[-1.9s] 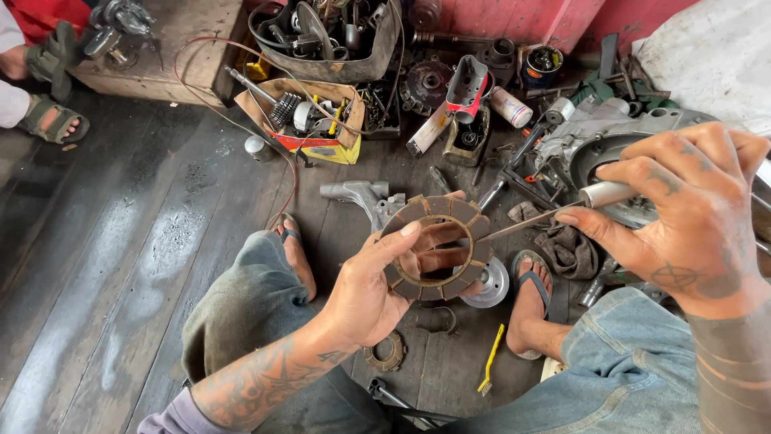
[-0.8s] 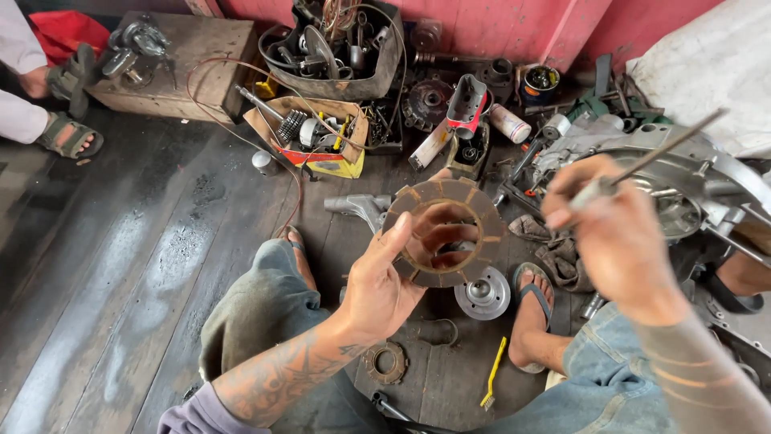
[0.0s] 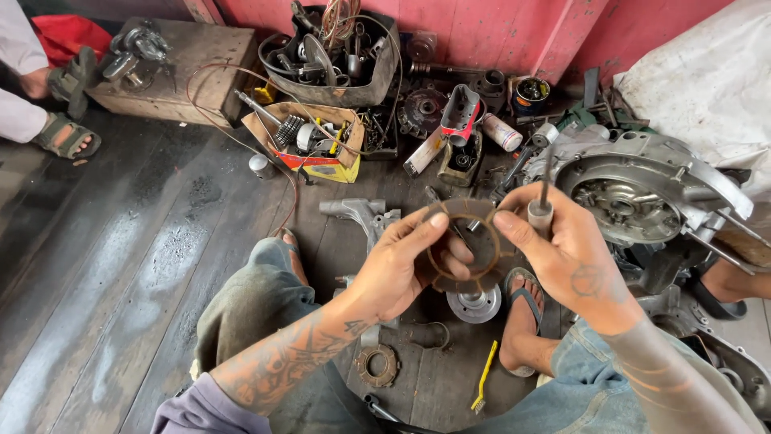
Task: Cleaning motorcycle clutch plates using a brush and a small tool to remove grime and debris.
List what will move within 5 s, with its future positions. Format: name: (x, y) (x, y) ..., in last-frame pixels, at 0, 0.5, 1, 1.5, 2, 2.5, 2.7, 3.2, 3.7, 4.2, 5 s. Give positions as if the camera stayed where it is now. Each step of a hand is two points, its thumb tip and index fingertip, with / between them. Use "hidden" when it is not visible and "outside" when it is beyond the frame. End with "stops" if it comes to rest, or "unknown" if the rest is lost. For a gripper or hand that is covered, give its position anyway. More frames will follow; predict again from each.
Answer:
brown ring-shaped clutch plate: (464, 245) (429, 208) (428, 208) (434, 219) (431, 224) (428, 227) (434, 233) (428, 219) (428, 222) (441, 238) (429, 219)
small metal file with grey handle: (543, 200) (467, 217) (454, 220) (453, 224) (446, 228) (443, 226) (447, 224) (457, 225) (449, 227) stops
left hand: (434, 219)/(462, 215) (397, 195)/(423, 183) (396, 196)/(421, 173) (398, 203)/(421, 185) (395, 212)/(415, 189) (399, 218)/(418, 197) (411, 223)/(433, 205) (393, 207)/(414, 183) (398, 213)/(418, 189) (422, 227)/(440, 213) (397, 209)/(417, 184)
right hand: (503, 227)/(505, 214) (482, 269)/(466, 210) (472, 271)/(453, 216) (476, 276)/(454, 215) (466, 283)/(447, 221) (464, 283)/(444, 217) (467, 283)/(450, 217) (469, 283)/(457, 219) (474, 280)/(451, 217) (473, 273)/(453, 209) (469, 277)/(453, 216)

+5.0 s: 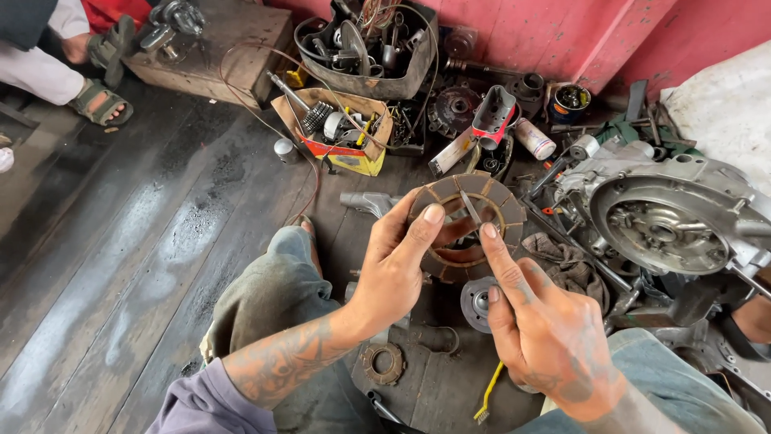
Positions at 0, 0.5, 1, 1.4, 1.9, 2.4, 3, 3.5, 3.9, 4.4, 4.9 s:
brown ring-shaped clutch plate: (466, 228) (462, 228) (469, 237) (476, 243) (460, 221) (465, 228) (466, 237) (480, 245) (473, 228) (477, 243) (467, 235)
small metal file with grey handle: (485, 233) (481, 234) (485, 232) (487, 224) (488, 236) (485, 236) (481, 238) (498, 223) (491, 233) (489, 231) (485, 243)
left hand: (434, 214)/(457, 190) (437, 218)/(463, 203) (446, 223)/(470, 207) (455, 233)/(476, 219) (426, 211)/(447, 183) (432, 213)/(457, 190) (440, 225)/(462, 203) (456, 238)/(478, 212) (437, 212)/(460, 187) (452, 228)/(475, 212) (438, 221)/(462, 198)

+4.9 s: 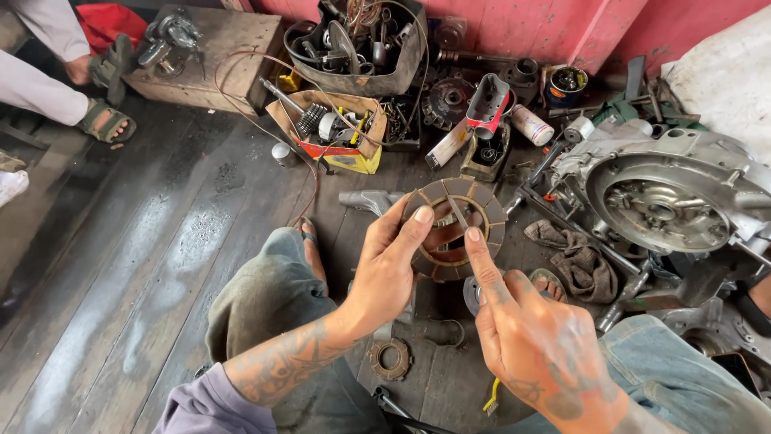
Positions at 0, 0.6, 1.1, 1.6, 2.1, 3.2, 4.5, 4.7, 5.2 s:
brown ring-shaped clutch plate: (453, 229) (457, 230) (448, 220) (458, 228) (473, 244) (473, 241) (471, 236) (463, 226) (473, 237)
small metal file with grey handle: (472, 236) (471, 237) (480, 239) (479, 237) (489, 231) (491, 233) (492, 230) (486, 236) (492, 235)
left hand: (423, 217)/(447, 193) (428, 217)/(450, 199) (413, 208)/(436, 182) (422, 216)/(449, 194) (446, 233)/(469, 213) (444, 229)/(467, 203) (442, 223)/(468, 205) (436, 217)/(461, 193) (443, 226)/(467, 202)
right hand: (493, 296)/(479, 226) (493, 294)/(475, 227) (503, 295)/(484, 233) (504, 294)/(485, 230) (513, 295)/(495, 225) (516, 300)/(495, 228) (516, 298)/(497, 225) (515, 299)/(492, 227) (521, 299)/(498, 228)

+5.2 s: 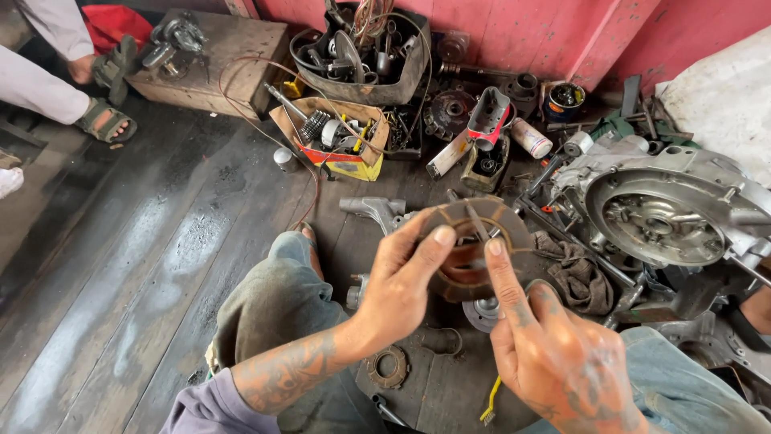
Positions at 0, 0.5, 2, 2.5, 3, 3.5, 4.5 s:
brown ring-shaped clutch plate: (475, 250) (475, 241) (499, 268) (477, 233) stops
small metal file with grey handle: (493, 247) (566, 236) (572, 233) (525, 234) (502, 248) (497, 249) (500, 238)
left hand: (445, 238)/(469, 214) (435, 226)/(458, 196) (480, 252)/(499, 250) (447, 214)/(470, 202) (439, 215)/(462, 208) (440, 219)/(464, 208) (450, 226)/(471, 210)
right hand: (520, 311)/(499, 241) (555, 273)/(544, 222) (541, 262)/(539, 247) (521, 294)/(536, 217) (502, 298)/(503, 232) (504, 297)/(500, 235) (506, 276)/(498, 221)

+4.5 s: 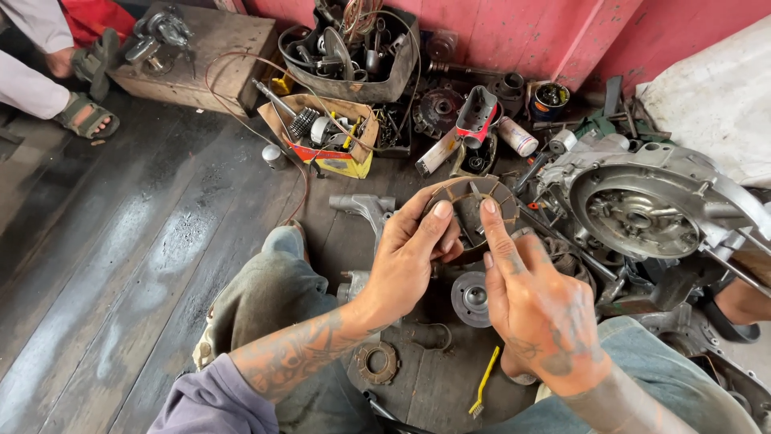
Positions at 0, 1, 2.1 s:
small metal file with grey handle: (492, 221) (480, 233) (482, 233)
left hand: (443, 209)/(463, 193) (424, 222)/(440, 184) (433, 232)/(454, 202)
right hand: (498, 258)/(489, 203) (488, 268)/(477, 221) (490, 267)/(474, 224)

